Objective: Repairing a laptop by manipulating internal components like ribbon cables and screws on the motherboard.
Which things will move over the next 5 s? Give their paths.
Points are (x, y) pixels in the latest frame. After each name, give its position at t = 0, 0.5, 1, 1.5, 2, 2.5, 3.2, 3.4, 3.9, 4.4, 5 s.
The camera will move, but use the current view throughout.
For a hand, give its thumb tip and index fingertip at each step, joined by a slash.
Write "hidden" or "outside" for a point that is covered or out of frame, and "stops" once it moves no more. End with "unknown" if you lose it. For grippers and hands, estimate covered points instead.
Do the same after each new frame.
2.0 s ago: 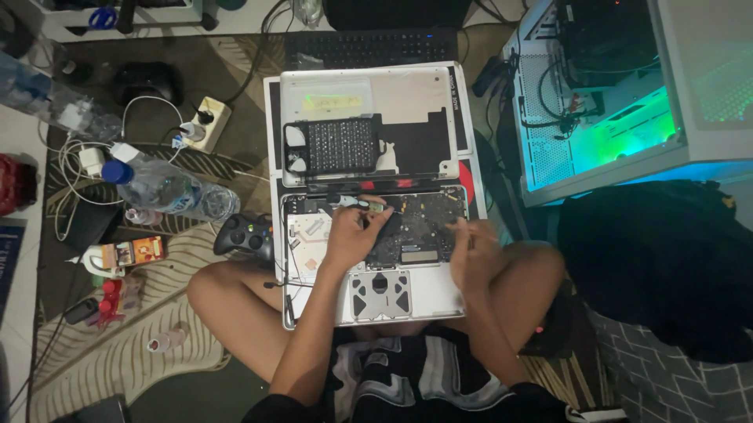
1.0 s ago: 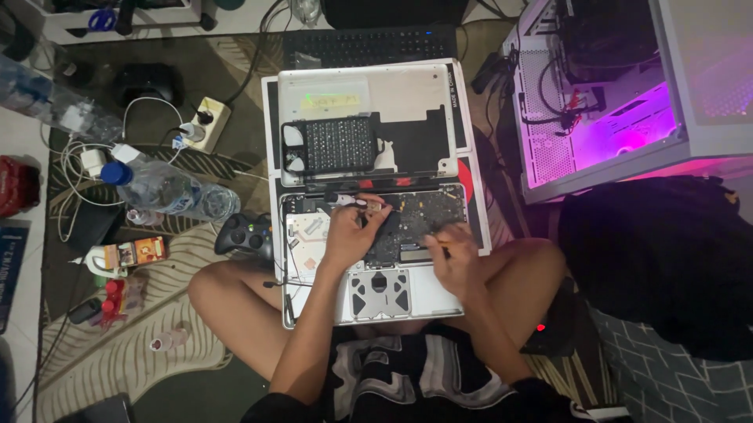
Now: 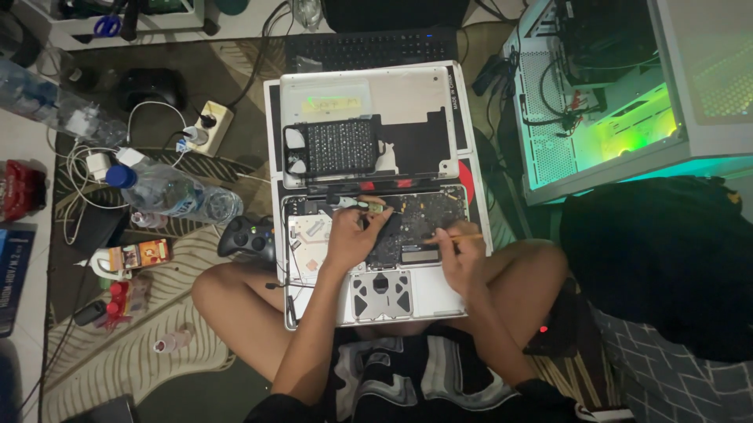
right hand: (439, 230)/(438, 243) (434, 232)/(429, 252) (433, 234)/(429, 250) (433, 232)/(432, 248) (431, 232)/(431, 245) (425, 238)/(425, 245) (425, 236)/(428, 246) (427, 233)/(427, 246) stops

